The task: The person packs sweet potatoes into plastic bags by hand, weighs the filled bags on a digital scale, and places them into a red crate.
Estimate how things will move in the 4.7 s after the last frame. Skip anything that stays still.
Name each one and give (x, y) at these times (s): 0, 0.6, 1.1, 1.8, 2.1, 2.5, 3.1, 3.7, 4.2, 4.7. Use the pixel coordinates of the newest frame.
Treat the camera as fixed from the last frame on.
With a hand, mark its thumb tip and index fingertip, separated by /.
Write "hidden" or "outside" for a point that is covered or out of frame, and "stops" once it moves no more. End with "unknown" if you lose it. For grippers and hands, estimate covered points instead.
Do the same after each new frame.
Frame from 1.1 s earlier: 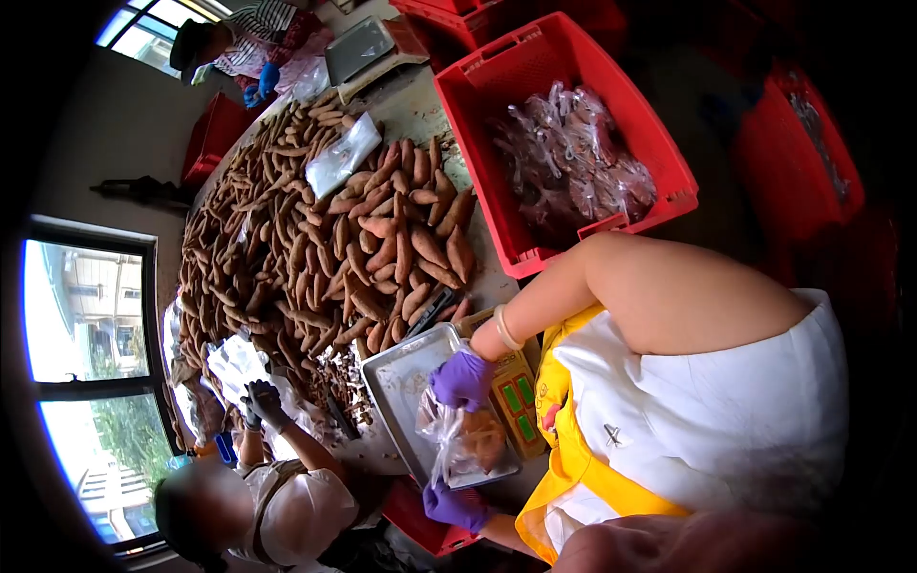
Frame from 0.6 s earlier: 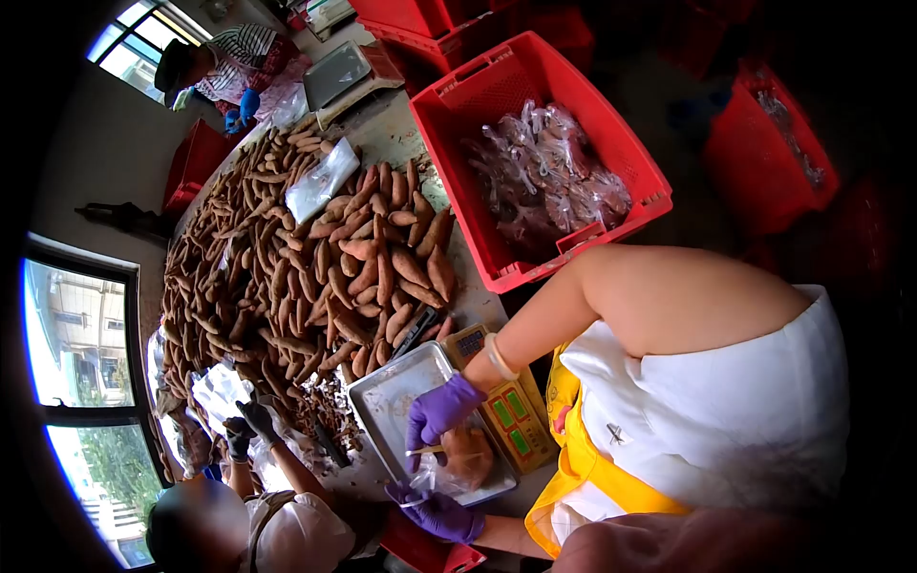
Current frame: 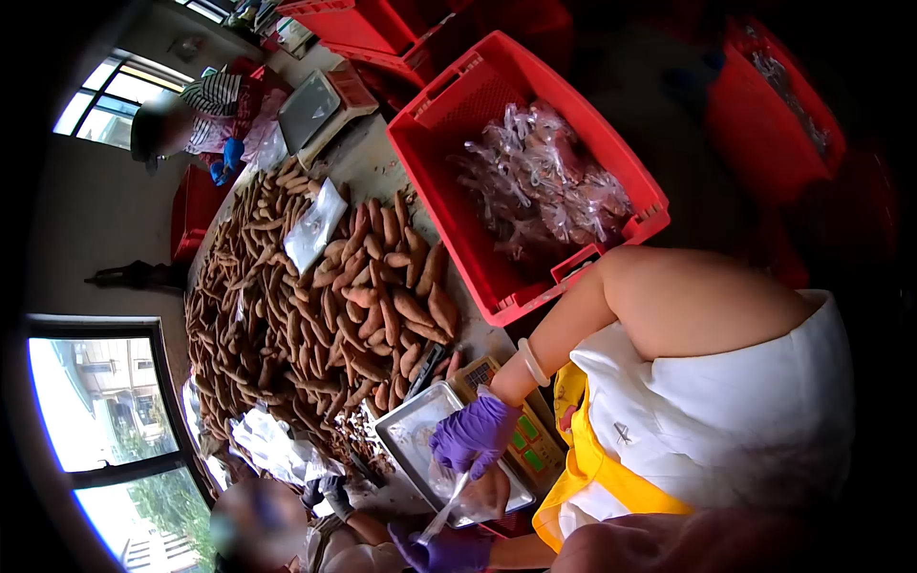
clear plastic bag of sweet potatoes: (479, 487) (520, 185) (556, 168) hidden hidden hidden hidden hidden hidden hidden
clear plastic bag of sweet potatoes: hidden hidden (337, 434) (337, 434) (337, 434) (337, 434) (331, 467) (432, 517) (438, 488) (451, 466)
left hand: (431, 491)/(396, 484) (484, 308)/(466, 283) (497, 360)/(486, 346) (516, 404)/(507, 390) (513, 450)/(503, 439) (479, 452)/(468, 442) (496, 495)/(486, 486) (498, 540)/(479, 547) (504, 514)/(473, 543) (479, 531)/(476, 526)
right hand: (484, 479)/(468, 473) (535, 176)/(530, 173) (553, 178)/(547, 160) (495, 254)/(484, 242) (473, 289)/(475, 280) (358, 397)/(316, 362) (278, 496)/(286, 496) (344, 537)/(359, 526) (395, 467)/(356, 449) (453, 446)/(452, 444)

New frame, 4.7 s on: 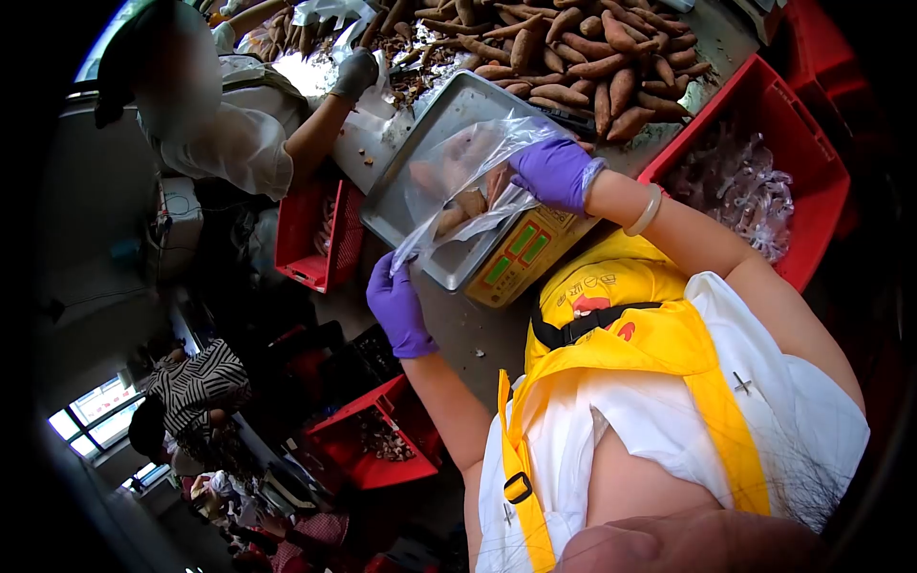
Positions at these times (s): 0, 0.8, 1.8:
clear plastic bag of sweet potatoes: (470, 183) (477, 159) (500, 161)
left hand: (400, 258)/(403, 250) (350, 213)/(389, 171) (390, 202)/(422, 168)
right hand: (519, 180)/(513, 176) (519, 144)/(516, 126) (598, 159)/(583, 143)

